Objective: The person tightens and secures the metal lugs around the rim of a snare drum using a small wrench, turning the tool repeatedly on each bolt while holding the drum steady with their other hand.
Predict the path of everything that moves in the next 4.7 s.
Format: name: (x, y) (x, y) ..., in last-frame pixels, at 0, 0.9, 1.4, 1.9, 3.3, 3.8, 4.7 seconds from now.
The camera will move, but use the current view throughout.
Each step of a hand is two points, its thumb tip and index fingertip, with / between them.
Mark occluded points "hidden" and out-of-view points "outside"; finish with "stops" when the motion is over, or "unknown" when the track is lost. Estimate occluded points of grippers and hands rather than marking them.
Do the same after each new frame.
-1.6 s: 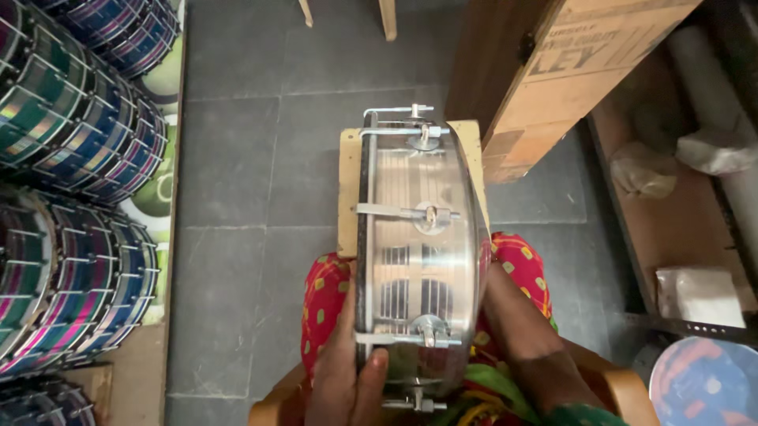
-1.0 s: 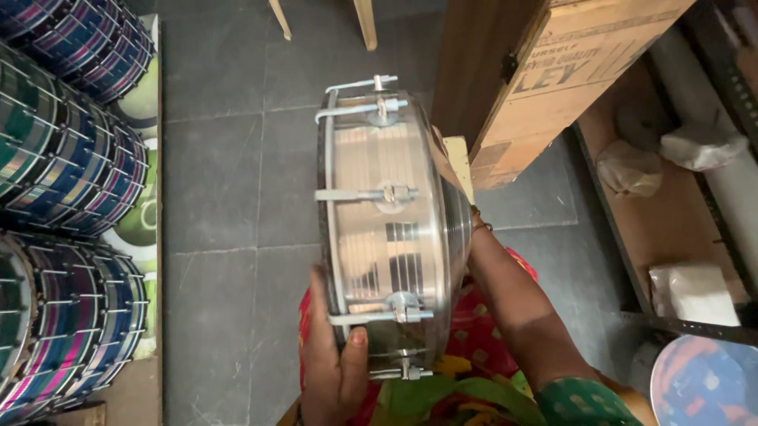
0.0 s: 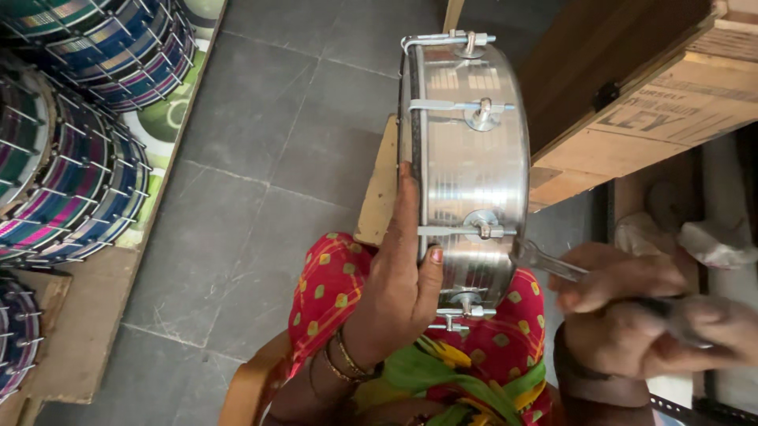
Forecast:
small metal wrench: (604, 284) (592, 286) (597, 200) (568, 207) (571, 236) (564, 293) (576, 263)
left hand: (435, 250)/(403, 179) (437, 252)/(415, 183) (441, 261)/(422, 190) (439, 259)/(422, 191) (438, 258)/(418, 191) (433, 251)/(409, 184) (443, 253)/(419, 185)
right hand: (683, 295)/(599, 288) (648, 318)/(601, 309) (619, 170)/(623, 151) (588, 176)/(589, 156) (581, 220)/(590, 189) (572, 297)/(562, 261) (562, 252)/(542, 223)

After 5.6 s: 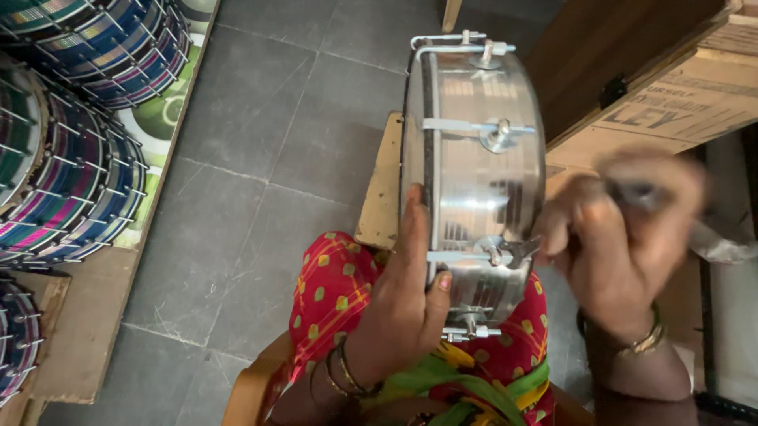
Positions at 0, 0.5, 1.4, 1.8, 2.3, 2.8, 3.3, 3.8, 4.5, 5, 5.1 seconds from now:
small metal wrench: (576, 225) (572, 305) (582, 286) (594, 248) (593, 255) (581, 313) (601, 243) (602, 214) (577, 342) (591, 269) (592, 250)
left hand: (440, 273)/(413, 203) (442, 267)/(420, 199) (450, 265)/(431, 198) (449, 268)/(428, 200) (453, 272)/(438, 202) (448, 263)/(427, 196) (449, 280)/(435, 212) (453, 291)/(445, 223) (455, 289)/(439, 215) stops
right hand: (603, 191)/(611, 165) (581, 346)/(574, 324) (578, 287)/(550, 270) (613, 230)/(634, 201) (603, 246)/(630, 225) (594, 332)/(548, 310) (619, 230)/(622, 221) (609, 192)/(596, 168) (538, 332)/(554, 335) (602, 261)/(642, 237) (599, 237)/(632, 205)

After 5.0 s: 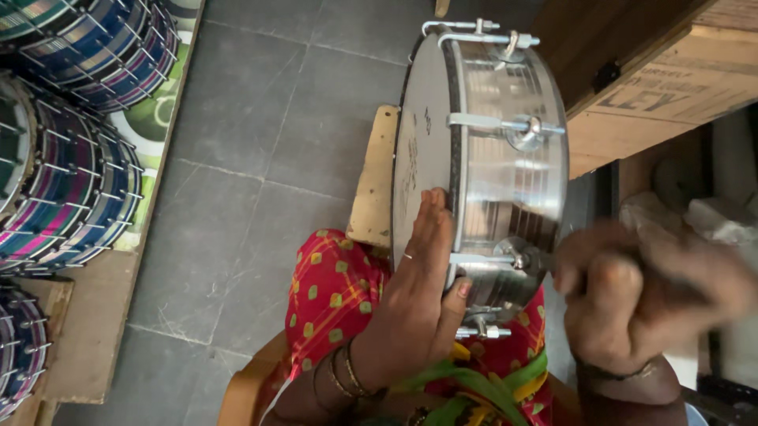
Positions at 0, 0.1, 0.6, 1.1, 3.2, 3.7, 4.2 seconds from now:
steel snare drum: (482, 180) (480, 178) (484, 196) (530, 217) hidden hidden (478, 198)
small metal wrench: (598, 266) (600, 247) (593, 228) (695, 326) (580, 351) (573, 347) (598, 291)
left hand: (459, 280)/(441, 210) (458, 281)/(439, 211) (467, 279)/(440, 199) (504, 233)/(507, 145) unknown
right hand: (610, 258)/(651, 233) (607, 233)/(641, 201) (587, 202)/(612, 179) (674, 327)/(700, 298) (551, 349)/(574, 329) (536, 349)/(566, 324) (601, 301)/(618, 283)

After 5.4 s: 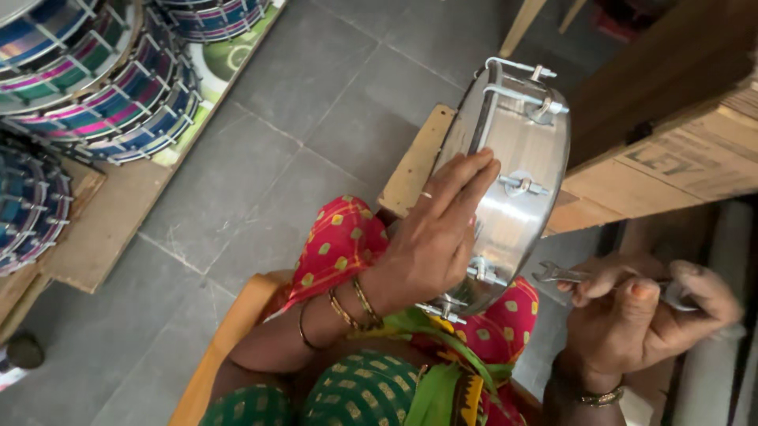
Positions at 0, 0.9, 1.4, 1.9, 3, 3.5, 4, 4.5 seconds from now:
steel snare drum: (497, 189) (505, 168) stops
small metal wrench: (616, 284) (618, 294) (626, 227) (626, 249) (647, 186) (630, 209) (682, 222) (622, 195)
left hand: (466, 221)/(492, 161) (484, 244)/(495, 180) stops
right hand: (643, 287)/(674, 275) (639, 287)/(641, 269) (639, 205)/(656, 180) (641, 279)/(653, 246) (663, 163)/(680, 138) (648, 195)/(679, 173) (696, 212)/(740, 178) (645, 167)/(670, 149)

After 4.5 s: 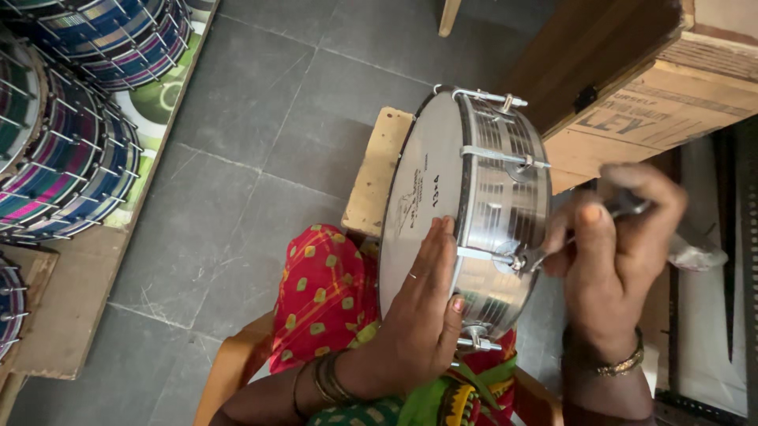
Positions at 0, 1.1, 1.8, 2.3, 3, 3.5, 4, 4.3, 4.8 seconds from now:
steel snare drum: (465, 215) (468, 222) (470, 219) (470, 217) (471, 220) (470, 215) (472, 226) (476, 238) (473, 258)
small metal wrench: (580, 233) (609, 259) (582, 229) (591, 301) (588, 328) (586, 238) (575, 246) (565, 281) (557, 354)
left hand: (457, 299)/(449, 234) (458, 312)/(449, 253) (458, 312)/(449, 248) (456, 314)/(449, 252) (454, 313)/(447, 249) (452, 306)/(440, 241) (450, 317)/(439, 252) (455, 333)/(436, 246) (461, 303)/(476, 232)
right hand: (596, 204)/(616, 180) (634, 252)/(657, 224) (605, 200)/(609, 181) (612, 284)/(633, 263) (609, 325)/(612, 293) (601, 209)/(624, 187) (582, 212)/(595, 195) (568, 258)/(586, 236) (561, 363)/(569, 339)

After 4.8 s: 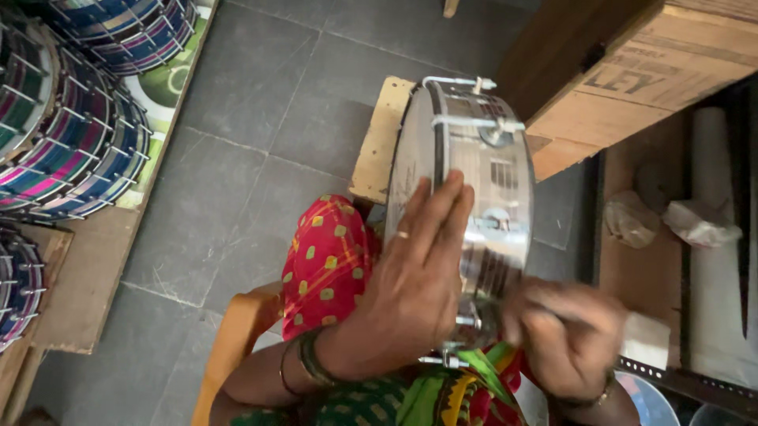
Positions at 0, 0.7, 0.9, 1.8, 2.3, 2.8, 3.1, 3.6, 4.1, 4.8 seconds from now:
small metal wrench: (545, 310) (553, 308) (541, 212) (592, 286) (538, 213) (561, 236) (574, 279) (536, 212) (562, 269) (563, 243)
left hand: (449, 262)/(462, 188) (436, 297)/(434, 232) (435, 297)/(432, 235) (437, 300)/(427, 231) (438, 299)/(427, 230) (439, 301)/(430, 231) (439, 298)/(429, 229) (436, 297)/(425, 228) (440, 299)/(430, 229) (443, 300)/(432, 230)
right hand: (549, 319)/(557, 294) (553, 310)/(546, 289) (560, 190)/(544, 174) (632, 252)/(610, 255) (550, 194)/(543, 169) (559, 224)/(575, 197) (599, 255)/(566, 245) (547, 195)/(550, 163) (557, 231)/(568, 199) (566, 224)/(575, 187)

